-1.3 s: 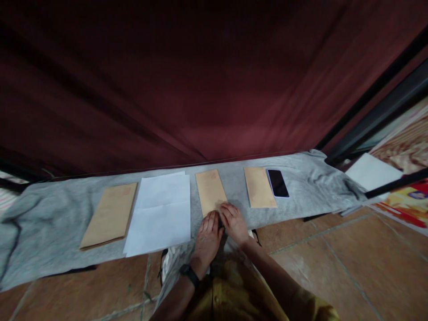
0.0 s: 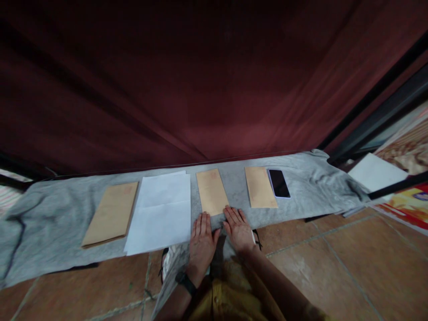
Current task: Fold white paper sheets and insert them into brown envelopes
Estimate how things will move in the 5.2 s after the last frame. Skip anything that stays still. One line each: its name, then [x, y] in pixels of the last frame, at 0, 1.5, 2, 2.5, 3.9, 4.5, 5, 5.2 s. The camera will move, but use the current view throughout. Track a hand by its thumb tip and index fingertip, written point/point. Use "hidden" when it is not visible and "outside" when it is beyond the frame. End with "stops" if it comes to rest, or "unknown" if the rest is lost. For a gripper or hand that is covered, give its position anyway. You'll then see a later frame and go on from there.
brown envelope: [212, 192] [212, 192] [212, 192] [212, 192] [214, 183] [201, 190] [211, 193] [214, 195]
left hand: [217, 230]/[210, 215] [217, 229]/[218, 213] [217, 230]/[207, 216] [221, 228]/[216, 213] [216, 217]/[215, 207] [217, 209]/[216, 209] [212, 211]/[212, 209] [212, 212]/[210, 212]
right hand: [225, 222]/[223, 210] [221, 224]/[219, 212] [227, 222]/[225, 209] [228, 221]/[225, 210] [224, 203]/[221, 206] [218, 218]/[211, 210] [234, 206]/[231, 204] [231, 208]/[228, 209]

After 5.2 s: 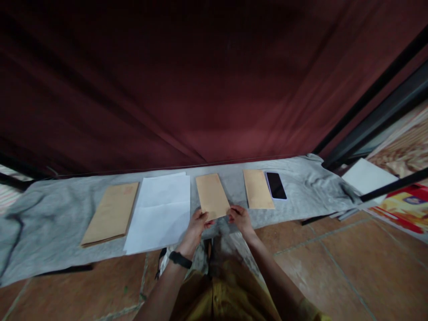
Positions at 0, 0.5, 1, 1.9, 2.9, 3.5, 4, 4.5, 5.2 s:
brown envelope: [213, 196] [214, 197] [212, 198] [212, 196] [212, 196] [212, 196] [212, 195] [224, 192] [257, 188]
left hand: [211, 212]/[209, 212] [209, 218]/[206, 209] [204, 219]/[203, 210] [221, 231]/[221, 217] [220, 232]/[220, 217] [216, 237]/[213, 221] [216, 237]/[214, 220] [219, 217]/[217, 212] [250, 203]/[249, 201]
right hand: [229, 209]/[227, 210] [232, 213]/[228, 207] [224, 216]/[219, 209] [219, 197]/[215, 191] [218, 217]/[212, 209] [230, 221]/[226, 212] [225, 213]/[227, 212] [240, 211]/[244, 210] [270, 202]/[272, 204]

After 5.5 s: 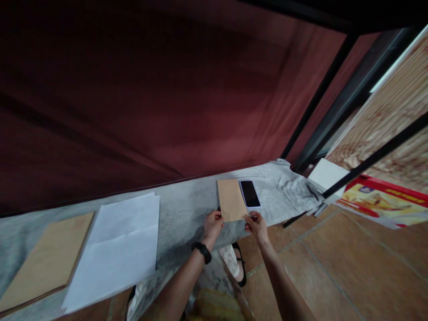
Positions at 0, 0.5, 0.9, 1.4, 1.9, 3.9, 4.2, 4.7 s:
white paper sheet: [118, 245] [118, 245] [118, 245] [118, 245] [118, 245] [165, 239] [165, 239] [163, 180]
left hand: [223, 218]/[224, 215] [223, 217]/[225, 213] [223, 220]/[224, 214] [222, 221]/[223, 214] [169, 251]/[161, 237] [135, 245]/[132, 241] [139, 238]/[137, 237] [129, 199]/[127, 197]
right hand: [244, 215]/[249, 215] [245, 215]/[248, 215] [246, 217]/[247, 217] [246, 217]/[246, 218] [247, 221]/[250, 218] [191, 224]/[190, 225] [180, 226]/[182, 228] [192, 185]/[194, 179]

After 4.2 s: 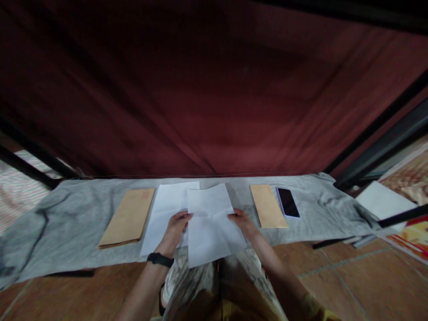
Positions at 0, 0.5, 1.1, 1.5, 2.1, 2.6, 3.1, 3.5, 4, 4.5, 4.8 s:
white paper sheet: [213, 222] [225, 170] [227, 215] [227, 217] [227, 215] [227, 215] [227, 215] [228, 217] [228, 212] [227, 209] [226, 206]
left hand: [195, 215]/[191, 215] [202, 180]/[199, 179] [200, 221]/[211, 215] [202, 226]/[213, 217] [233, 238]/[233, 224] [226, 259]/[229, 236] [217, 250]/[229, 236] [206, 240]/[214, 234] [209, 222]/[209, 226] [211, 222]/[207, 227] [207, 215]/[207, 219]
right hand: [227, 215]/[226, 217] [249, 179]/[249, 174] [248, 226]/[244, 215] [245, 243]/[241, 228] [248, 245]/[242, 230] [248, 245]/[242, 229] [250, 248]/[242, 234] [252, 239]/[245, 234] [251, 225]/[248, 226] [248, 214]/[249, 219] [248, 209]/[248, 214]

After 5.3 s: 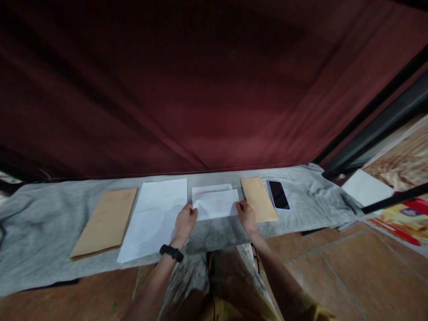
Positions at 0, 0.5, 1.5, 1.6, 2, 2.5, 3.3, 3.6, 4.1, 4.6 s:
left hand: [194, 210]/[195, 213] [194, 205]/[194, 206] [196, 202]/[190, 200] [196, 202]/[190, 200] [206, 205]/[206, 197] [214, 209]/[208, 199] [211, 211]/[205, 199] [206, 213]/[198, 202] [223, 203]/[214, 193] [209, 207]/[200, 197]
right hand: [237, 204]/[236, 208] [235, 201]/[237, 202] [233, 196]/[236, 197] [233, 196]/[236, 197] [233, 195]/[236, 197] [234, 196]/[237, 194] [218, 210]/[219, 200] [224, 210]/[226, 199] stops

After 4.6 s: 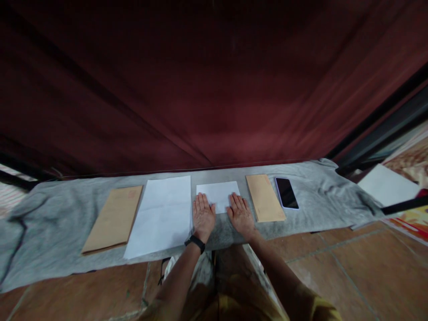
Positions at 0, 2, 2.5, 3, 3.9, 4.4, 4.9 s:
white paper sheet: [219, 197] [225, 191] [219, 209] stops
left hand: [213, 205]/[203, 195] [215, 224]/[213, 208] [212, 224]/[206, 211] [210, 229]/[209, 215] [210, 227]/[211, 216] [219, 232]/[221, 219] [215, 249]/[212, 229]
right hand: [229, 209]/[231, 197] [238, 187]/[241, 189] [240, 213]/[239, 208] [208, 219]/[203, 213] [219, 223]/[214, 211] [226, 224]/[223, 212] [226, 224]/[223, 211]

